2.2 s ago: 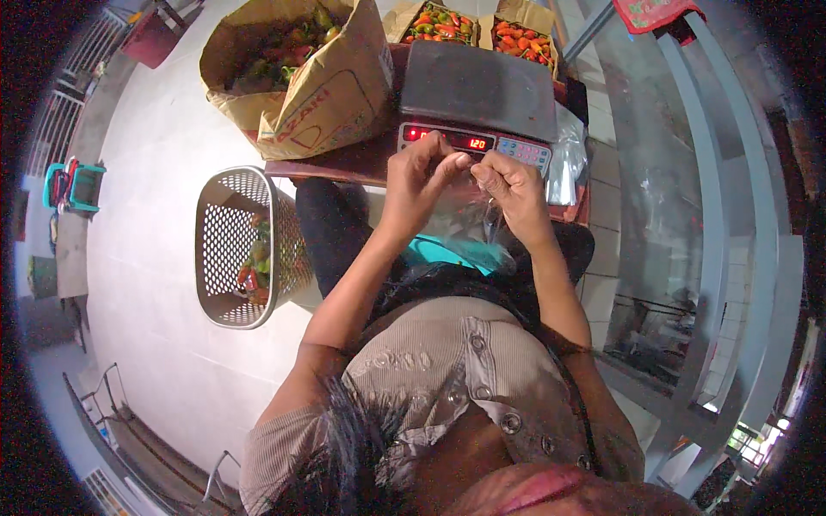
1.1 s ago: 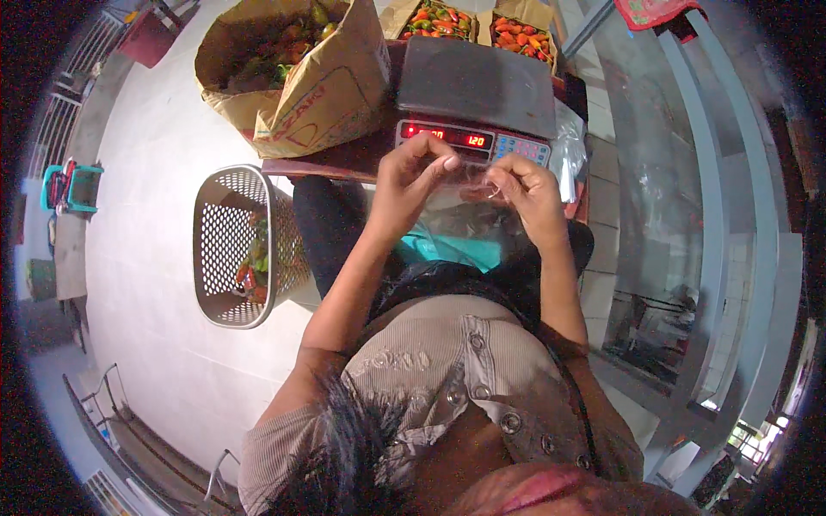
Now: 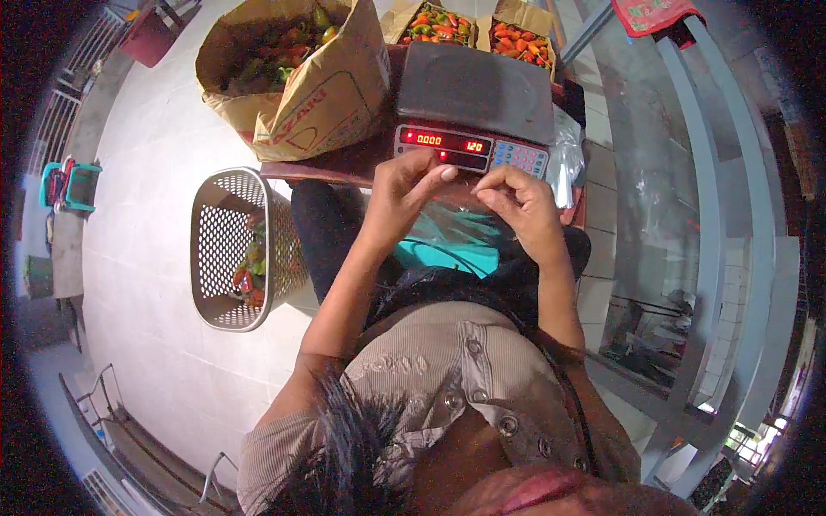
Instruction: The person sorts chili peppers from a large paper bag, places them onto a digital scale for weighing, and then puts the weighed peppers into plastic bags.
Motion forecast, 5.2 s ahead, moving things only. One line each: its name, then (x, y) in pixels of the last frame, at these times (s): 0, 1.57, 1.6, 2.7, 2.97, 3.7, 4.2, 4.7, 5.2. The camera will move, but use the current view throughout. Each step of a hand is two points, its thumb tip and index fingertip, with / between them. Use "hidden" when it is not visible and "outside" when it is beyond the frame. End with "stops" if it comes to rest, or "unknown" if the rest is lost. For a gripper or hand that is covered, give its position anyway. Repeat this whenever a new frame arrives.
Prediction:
clear plastic bag: (458, 222) (476, 216) (476, 216) (460, 228) (454, 225) (457, 218) (454, 205) stops
left hand: (453, 174)/(440, 183) (448, 176)/(440, 175) (449, 176)/(439, 175) (466, 193)/(449, 194) (458, 184)/(441, 185) (454, 167)/(436, 174) (442, 160)/(441, 160) (437, 157)/(435, 157) (452, 162)/(438, 171)
right hand: (479, 191)/(485, 195) (522, 171)/(523, 182) (522, 172)/(523, 184) (472, 208)/(477, 201) (479, 193)/(486, 201) (470, 181)/(474, 182) (479, 178)/(482, 187) (484, 176)/(484, 177) (475, 184)/(480, 186)

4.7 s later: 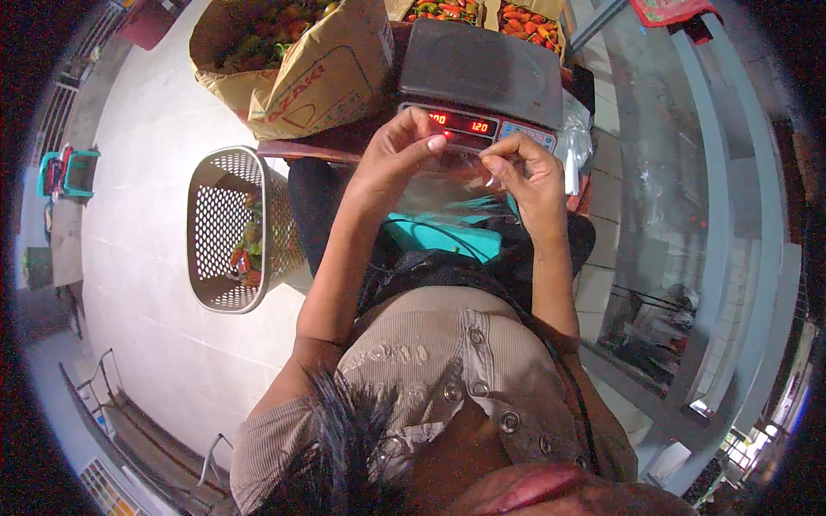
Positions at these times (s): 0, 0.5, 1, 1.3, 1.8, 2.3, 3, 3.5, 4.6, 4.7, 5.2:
clear plastic bag: (454, 188) (458, 191) (458, 193) (454, 193) (454, 191) (460, 210) (468, 205) (472, 203) (465, 159) (465, 163) (460, 152)
left hand: (440, 136)/(438, 137) (456, 142)/(441, 151) (463, 148)/(442, 153) (461, 145)/(444, 146) (463, 132)/(452, 143) (468, 166)/(465, 164) (474, 181)/(467, 187) (432, 106)/(448, 122) (433, 112)/(453, 111) (426, 111)/(450, 111) (420, 112)/(424, 130)
right hand: (489, 158)/(490, 159) (480, 166)/(485, 169) (468, 161)/(470, 156) (473, 152)/(473, 157) (471, 152)/(474, 152) (500, 132)/(490, 143) (509, 149)/(502, 161) (524, 145)/(509, 157) (509, 139)/(498, 156) (510, 149)/(499, 162) (495, 154)/(492, 169)

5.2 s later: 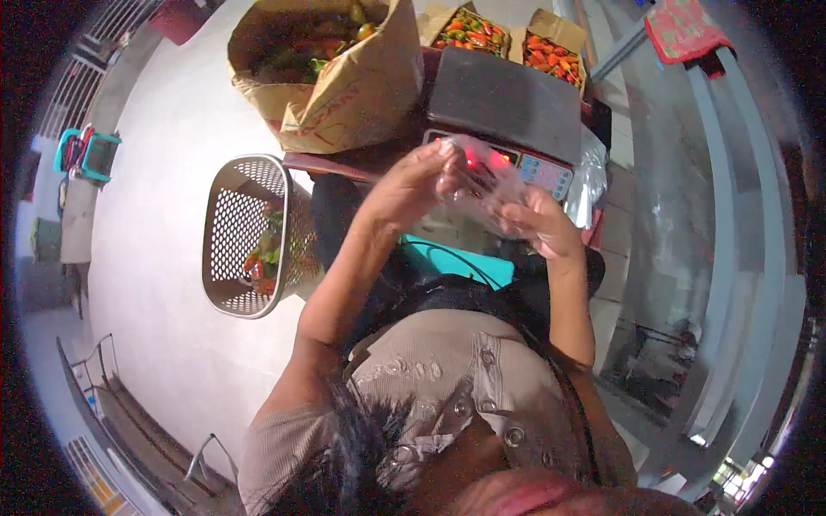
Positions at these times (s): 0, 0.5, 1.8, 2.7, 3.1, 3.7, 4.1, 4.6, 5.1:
clear plastic bag: (483, 183) (465, 207) (491, 186) (516, 192) (547, 190) (553, 190) stops
orange-yellow chili pepper: hidden hidden hidden hidden (517, 64) (518, 96) stops
left hand: (448, 143)/(451, 160) (377, 55)/(377, 57) (339, 24)/(338, 19) outside (518, 94)/(533, 81) (507, 79)/(502, 70) (507, 81)/(501, 84) (493, 84)/(493, 85) (499, 107)/(507, 101)
right hand: (515, 187)/(511, 201) (526, 215)/(522, 233) (531, 205)/(523, 221) (562, 216)/(548, 224) (593, 226)/(580, 232) (589, 223)/(577, 228) (590, 227)/(580, 230) (587, 225)/(574, 234) (585, 225)/(573, 232)

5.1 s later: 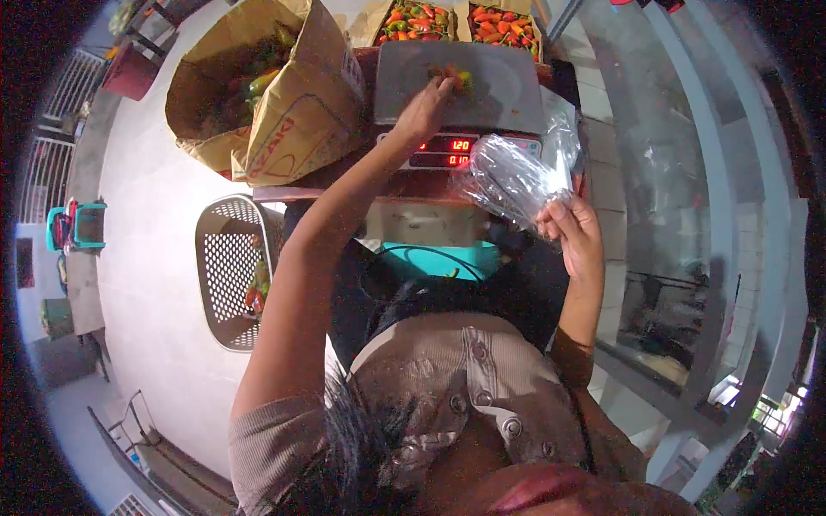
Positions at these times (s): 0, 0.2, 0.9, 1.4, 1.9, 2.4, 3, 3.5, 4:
clear plastic bag: (512, 181) (510, 177) (514, 177) (508, 177) (472, 176) (474, 175) (481, 184) (496, 179) (512, 179)
brownish-orange chili pepper: (443, 77) (447, 79) (459, 83) (467, 86) (450, 83) stops
dark green chili pepper: hidden hidden (417, 95) (396, 87) stops
yellow-green chili pepper: hidden hidden hidden hidden hidden hidden hidden (224, 65) (408, 19)
left hand: (446, 93)/(453, 84) (442, 93)/(444, 79) (440, 70)/(443, 78) (456, 60)/(451, 60) (244, 32)/(245, 29) (242, 78)/(236, 73) (247, 85)/(239, 79) (236, 98)/(227, 93) (394, 34)/(392, 22)
right hand: (556, 205)/(545, 214) (553, 201)/(540, 210) (561, 201)/(550, 207) (547, 203)/(538, 213) (524, 194)/(516, 204) (522, 194)/(514, 205) (529, 198)/(522, 210) (544, 200)/(534, 210) (557, 203)/(547, 210)

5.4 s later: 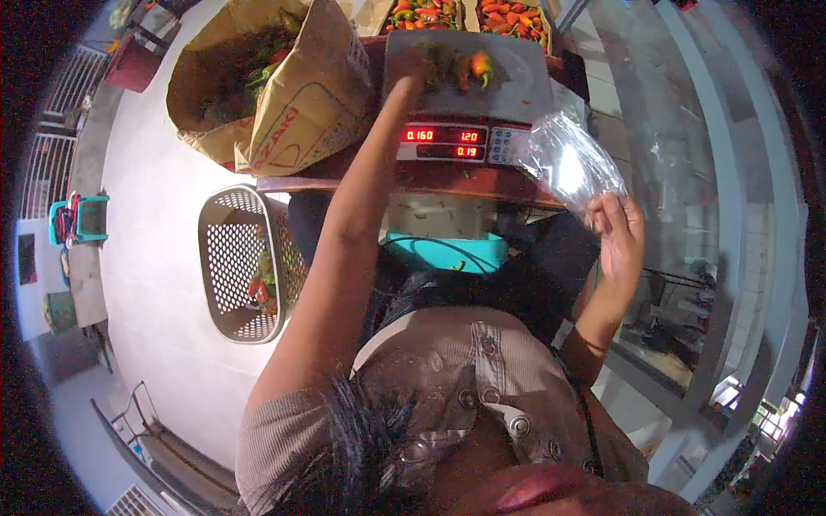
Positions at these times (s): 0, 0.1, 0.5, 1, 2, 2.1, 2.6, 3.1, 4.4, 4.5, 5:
clear plastic bag: (572, 164) (573, 164) (568, 165) (573, 169) (577, 168) (577, 171) (627, 136) (627, 123) (586, 138) (580, 137) (570, 133)
red chili pepper: hidden hidden (386, 79) (409, 104) (457, 62) stops
left hand: (424, 53)/(419, 54) (417, 55)/(413, 56) (387, 88)/(391, 92) (401, 89)/(416, 97) (458, 50)/(455, 60) (451, 54)/(443, 57) (410, 78)/(403, 74) (424, 91)/(417, 87) (299, 20)/(305, 18) (260, 27)/(272, 25) (269, 63)/(257, 50)
right hand: (610, 197)/(598, 203) (611, 198)/(599, 204) (610, 200)/(598, 207) (614, 207)/(600, 212) (617, 206)/(601, 212) (619, 209)/(602, 214) (664, 192)/(651, 190) (671, 189)/(657, 186) (631, 181)/(618, 190) (626, 181)/(614, 190) (610, 174)/(601, 180)

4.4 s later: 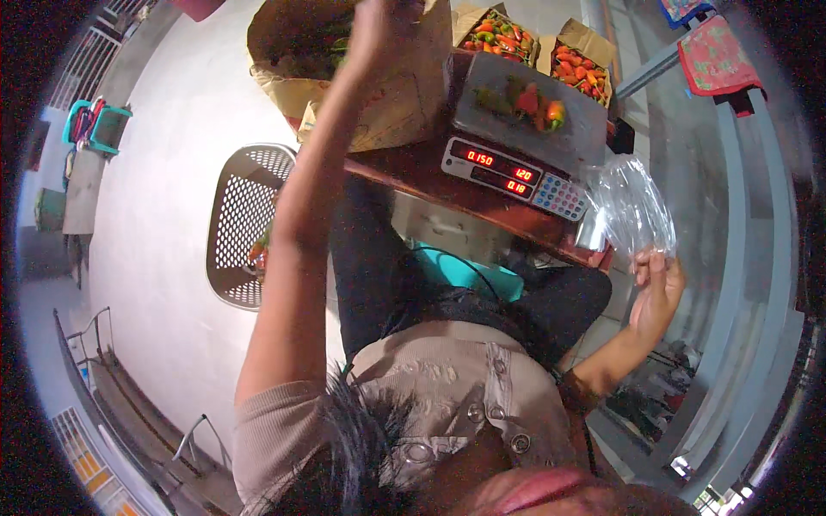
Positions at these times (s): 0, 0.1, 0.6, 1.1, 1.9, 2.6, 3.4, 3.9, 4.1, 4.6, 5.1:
clear plastic bag: (632, 209) (627, 206) (620, 200) (596, 194) (589, 196) (645, 222) (632, 209) (557, 155) (515, 147) (469, 165) (529, 225)
small light green chili pepper: hidden hidden hidden hidden (386, 36) (539, 80) (552, 100) stops
left hand: (415, 10)/(418, 10) outside/(376, 3) (351, 38)/(343, 21) (335, 90)/(342, 82) (389, 42)/(391, 41) (547, 85)/(542, 77) (551, 105)/(546, 80) (516, 102)/(510, 97) (479, 93)/(484, 98) (472, 95)/(470, 89) (505, 86)/(500, 81)
right hand: (659, 254)/(645, 258) (654, 253)/(642, 257) (643, 243)/(634, 246) (626, 231)/(615, 235) (619, 229)/(609, 233) (663, 262)/(649, 265) (650, 243)/(637, 240) (573, 182)/(565, 179) (524, 162)/(524, 153) (467, 211)/(474, 201) (527, 285)/(539, 275)

